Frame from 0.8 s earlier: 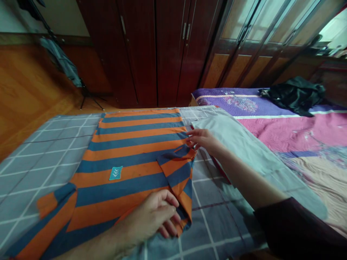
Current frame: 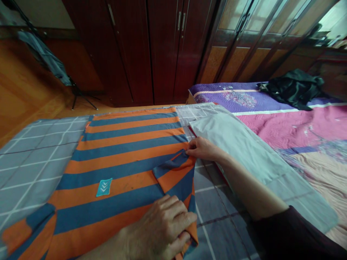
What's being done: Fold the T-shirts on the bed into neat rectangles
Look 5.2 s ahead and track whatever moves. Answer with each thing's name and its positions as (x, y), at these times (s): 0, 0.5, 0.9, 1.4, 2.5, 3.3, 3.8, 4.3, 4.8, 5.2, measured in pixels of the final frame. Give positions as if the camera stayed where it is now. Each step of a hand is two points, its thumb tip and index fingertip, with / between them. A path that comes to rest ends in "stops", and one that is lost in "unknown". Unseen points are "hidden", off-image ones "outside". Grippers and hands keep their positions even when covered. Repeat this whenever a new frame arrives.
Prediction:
orange and blue striped T-shirt: (130, 172) (130, 169) (130, 169) (129, 167) (132, 155) (135, 157) (141, 157) stops
left hand: (186, 235)/(196, 222) (192, 221)/(188, 227) (181, 203)/(186, 200) (155, 174)/(162, 169) (121, 197)/(129, 181) (11, 249)/outside unknown
right hand: (186, 152)/(189, 154) (184, 150)/(186, 153) (186, 150)/(188, 153) (187, 151)/(186, 152) (165, 169)/(160, 147) outside outside outside outside outside

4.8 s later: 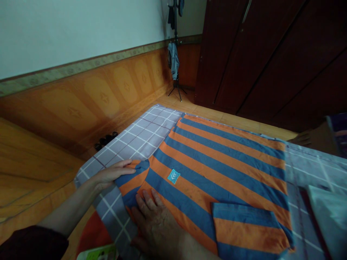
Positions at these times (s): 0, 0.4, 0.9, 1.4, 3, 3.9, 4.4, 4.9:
orange and blue striped T-shirt: (214, 182) (214, 183) (214, 184) (212, 181) (206, 177) (201, 174) (201, 186) (202, 187)
left hand: (139, 170)/(144, 165) (140, 165)/(144, 159) (142, 201)/(146, 194) (132, 207)/(141, 205) (159, 163)/(160, 163) (161, 160)/(165, 154) (169, 199)/(180, 178) (137, 216)/(158, 226)
right hand: (127, 247)/(130, 210) (130, 244)/(130, 209) (147, 208)/(147, 208) (168, 162)/(168, 164) (176, 184)/(173, 175) (186, 187)/(182, 173) (206, 244)/(196, 215) outside

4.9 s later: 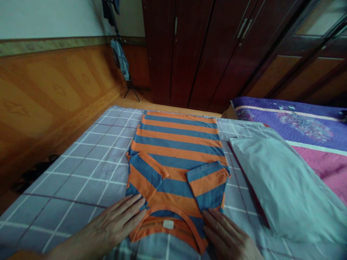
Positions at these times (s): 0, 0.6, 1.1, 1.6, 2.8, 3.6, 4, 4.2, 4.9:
orange and blue striped T-shirt: (176, 165) (176, 174) (178, 166) (180, 157) (176, 146) (172, 146) (170, 152) (168, 154) (173, 160)
left hand: (122, 222)/(147, 215) (121, 210)/(146, 197) (131, 143)/(133, 143) (128, 150)/(127, 152) (124, 150)/(125, 152) (124, 150)/(125, 152) stops
right hand: (215, 238)/(201, 229) (220, 246)/(208, 228) unknown

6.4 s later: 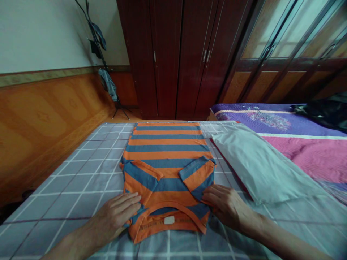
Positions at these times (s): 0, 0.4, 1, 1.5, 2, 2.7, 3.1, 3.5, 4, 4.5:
orange and blue striped T-shirt: (168, 168) (172, 178) (174, 170) (172, 160) (172, 160) (174, 156) (171, 156) stops
right hand: (209, 201)/(205, 207) (238, 235)/(228, 233) (216, 191)/(216, 197) (189, 138)/(195, 142) (190, 135)/(192, 140) (190, 137)/(192, 131) (167, 152)/(168, 140) (188, 145)/(193, 135) (177, 148)/(181, 137) (164, 153)/(166, 141)

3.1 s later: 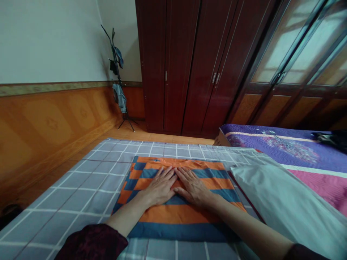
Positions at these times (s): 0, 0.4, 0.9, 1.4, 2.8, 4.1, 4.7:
left hand: (179, 189)/(180, 174) (171, 181)/(170, 167) (172, 183)/(171, 169) (171, 183)/(172, 169) (190, 218)/(191, 193) (149, 187)/(148, 171) (126, 206)/(119, 210)
right hand: (176, 190)/(176, 170) (201, 178)/(206, 165) (188, 183)/(192, 167) (171, 189)/(174, 171) (214, 209)/(208, 192) (211, 211)/(208, 192) (216, 179)/(216, 179)

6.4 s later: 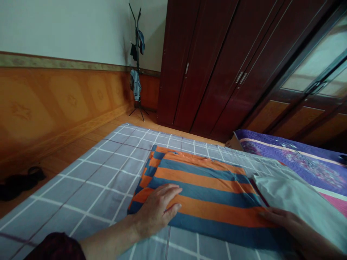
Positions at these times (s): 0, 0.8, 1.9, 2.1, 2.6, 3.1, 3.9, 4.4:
orange and blue striped T-shirt: (201, 194) (173, 182) (171, 184) (171, 185) (171, 184) (205, 214) (211, 233) (210, 232)
left hand: (179, 206)/(184, 192) (155, 161)/(155, 160) (154, 175)/(160, 154) (152, 176)/(158, 156) (156, 168)/(150, 154) (180, 198)/(177, 171) (224, 203)/(230, 186) (232, 200)/(231, 183)
right hand: (260, 209)/(255, 220) (149, 193)/(144, 180) (148, 204)/(137, 202) (144, 213)/(135, 209) (203, 229)/(187, 216) (266, 256)/(253, 259) outside unknown

